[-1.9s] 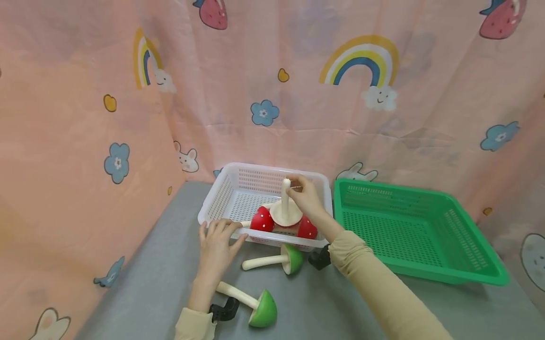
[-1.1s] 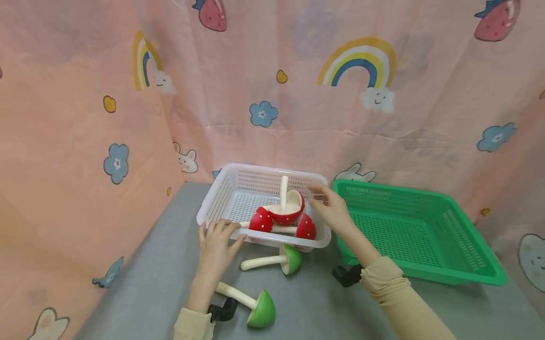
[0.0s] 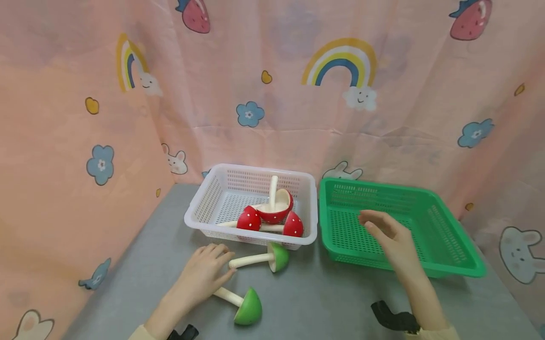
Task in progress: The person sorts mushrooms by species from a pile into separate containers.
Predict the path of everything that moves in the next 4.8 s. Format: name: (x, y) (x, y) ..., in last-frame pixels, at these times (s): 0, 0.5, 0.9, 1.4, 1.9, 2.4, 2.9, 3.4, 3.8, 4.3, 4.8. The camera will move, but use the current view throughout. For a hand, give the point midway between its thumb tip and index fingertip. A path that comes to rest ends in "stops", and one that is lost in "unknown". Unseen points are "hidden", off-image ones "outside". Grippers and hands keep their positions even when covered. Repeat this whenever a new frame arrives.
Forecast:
green-capped toy mushroom: (243, 304) (243, 304) (244, 305) (244, 304) (251, 303) (289, 292) (336, 279) (367, 256) (380, 241) (383, 239) (380, 246)
left hand: (244, 263) (245, 286) (241, 295) (241, 296) (249, 296) (283, 282) (327, 268) (357, 247) (369, 236) (375, 237) (372, 248)
right hand: (370, 217) (408, 240) (427, 255) (432, 265) stops

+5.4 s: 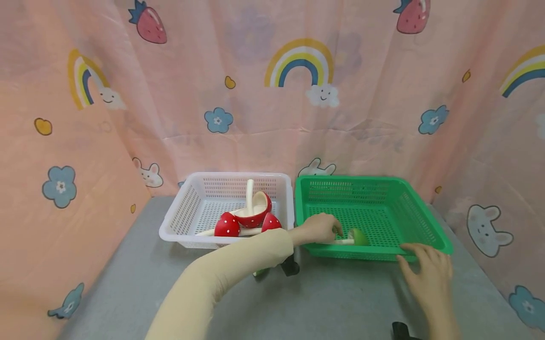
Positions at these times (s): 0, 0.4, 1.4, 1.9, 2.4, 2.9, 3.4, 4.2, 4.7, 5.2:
green-capped toy mushroom: (260, 274) (260, 274) (260, 274) (260, 274) (254, 261) (256, 263) (275, 271) (316, 252) (338, 226) (349, 212)
left hand: (345, 234) (343, 230) (296, 249) (259, 255) (246, 263) (249, 264) (266, 269) (303, 250) (326, 227) (340, 219)

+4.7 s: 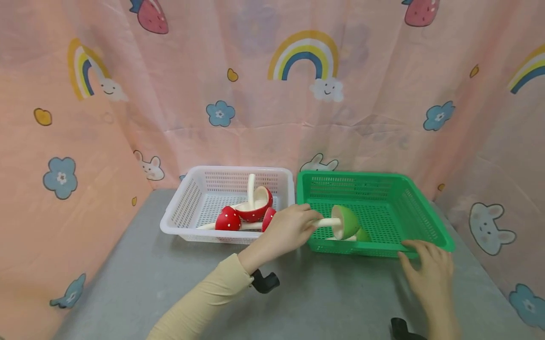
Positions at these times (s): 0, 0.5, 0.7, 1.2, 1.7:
green-capped toy mushroom: (340, 222) (353, 208) (350, 210) (350, 215) (344, 217)
left hand: (328, 224) (341, 215) (341, 216) (339, 223) (343, 223)

